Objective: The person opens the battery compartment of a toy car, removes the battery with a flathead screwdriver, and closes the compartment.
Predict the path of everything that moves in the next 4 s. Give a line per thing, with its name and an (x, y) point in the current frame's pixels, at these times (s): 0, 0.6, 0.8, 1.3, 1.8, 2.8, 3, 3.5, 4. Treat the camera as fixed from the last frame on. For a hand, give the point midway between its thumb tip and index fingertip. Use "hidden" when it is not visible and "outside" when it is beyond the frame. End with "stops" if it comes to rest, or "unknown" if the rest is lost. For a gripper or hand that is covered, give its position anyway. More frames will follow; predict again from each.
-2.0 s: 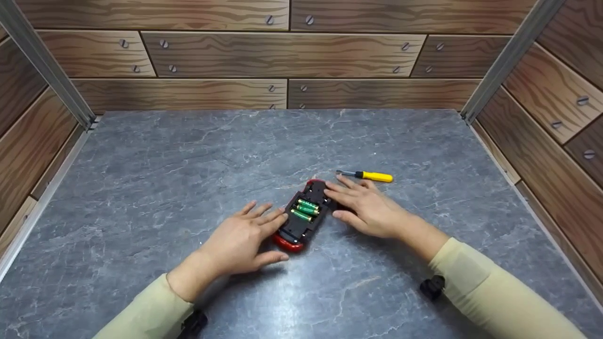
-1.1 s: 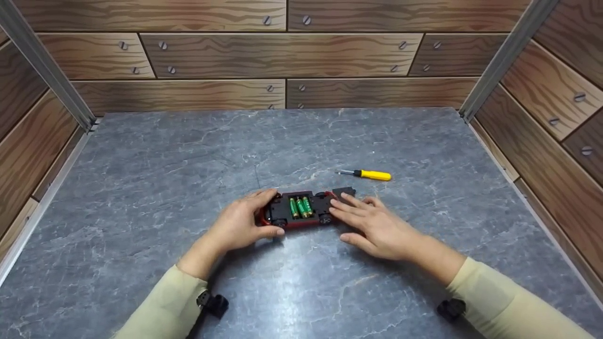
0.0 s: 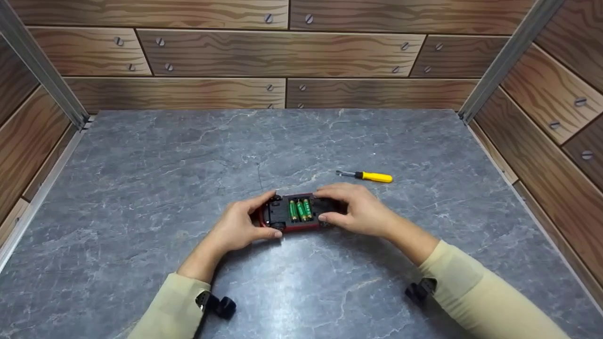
green AA battery: (307, 208) (307, 209) (306, 208) (306, 209) (308, 213) (310, 207) (322, 201) (361, 193) (369, 198)
right hand: (326, 210) (317, 212) (316, 212) (315, 211) (317, 212) (319, 212) (329, 205) (366, 198) (374, 203)

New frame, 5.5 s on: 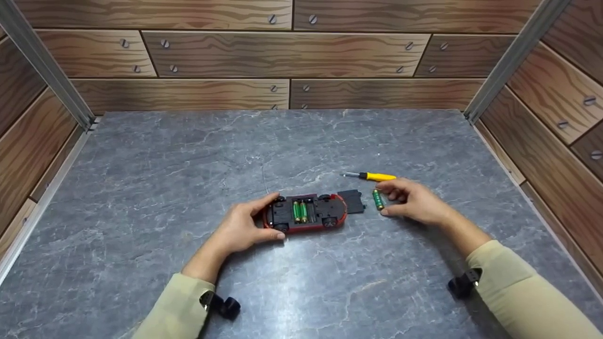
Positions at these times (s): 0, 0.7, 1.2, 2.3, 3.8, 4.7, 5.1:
green AA battery: (302, 211) (302, 211) (302, 211) (302, 211) (303, 211) (310, 205) (341, 193)
right hand: (385, 203) (386, 197) (360, 193) (316, 213) (312, 216) (319, 209) (347, 198)

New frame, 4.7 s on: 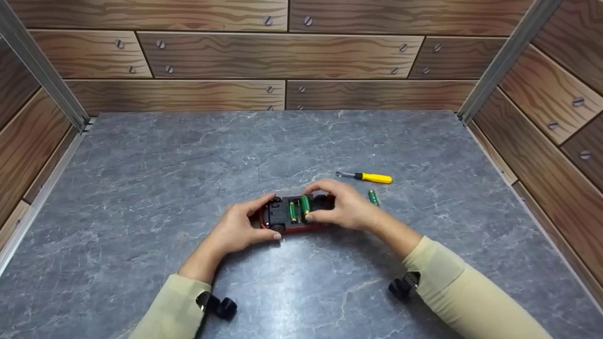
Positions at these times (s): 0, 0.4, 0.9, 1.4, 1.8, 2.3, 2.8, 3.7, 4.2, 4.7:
green AA battery: (306, 205) (336, 193) (371, 191) (380, 194) (383, 196) stops
right hand: (315, 210) (343, 198) (375, 196) (385, 199) (388, 200) (387, 202) (387, 202) (387, 203) (386, 203) (390, 195)

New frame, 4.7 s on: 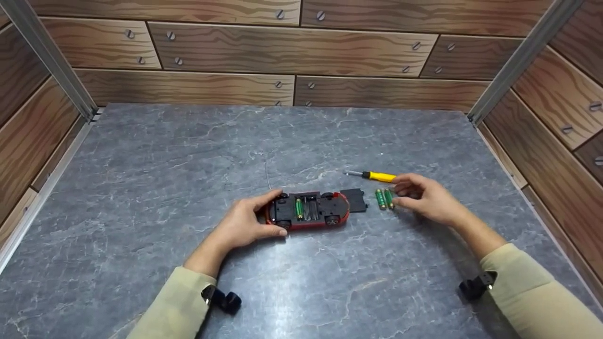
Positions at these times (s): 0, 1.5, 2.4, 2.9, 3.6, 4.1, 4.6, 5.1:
green AA battery: (299, 208) (299, 207) (300, 208) (299, 207) (301, 210) (304, 207) (332, 197) (384, 183)
right hand: (397, 196) (309, 212) (308, 212) (307, 211) (308, 216) (312, 214) (338, 203) (389, 189)

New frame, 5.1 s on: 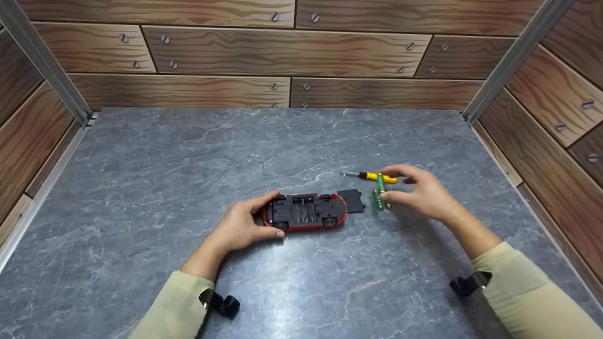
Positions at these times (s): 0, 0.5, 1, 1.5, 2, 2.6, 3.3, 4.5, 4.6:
green AA battery: (381, 184) (397, 191) (398, 196) stops
right hand: (386, 189) (401, 194) (402, 200) (402, 200) (400, 201) (400, 201) (385, 197) (360, 204) (360, 205)

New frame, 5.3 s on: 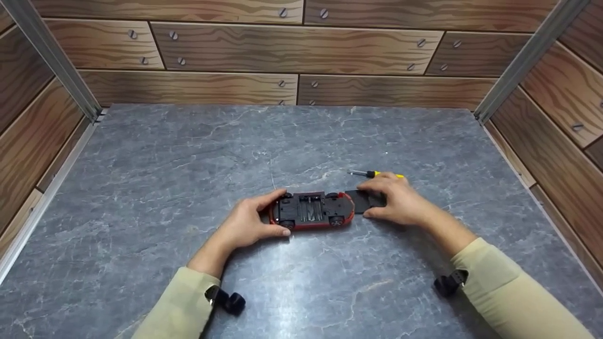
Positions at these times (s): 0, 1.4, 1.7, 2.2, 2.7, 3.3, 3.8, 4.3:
black battery cover: (358, 202) (347, 187) (338, 193) (326, 202) (317, 207) (312, 207) stops
right hand: (368, 204) (359, 193) (349, 199) (338, 206) (328, 210) (324, 211) (322, 212) (327, 210)

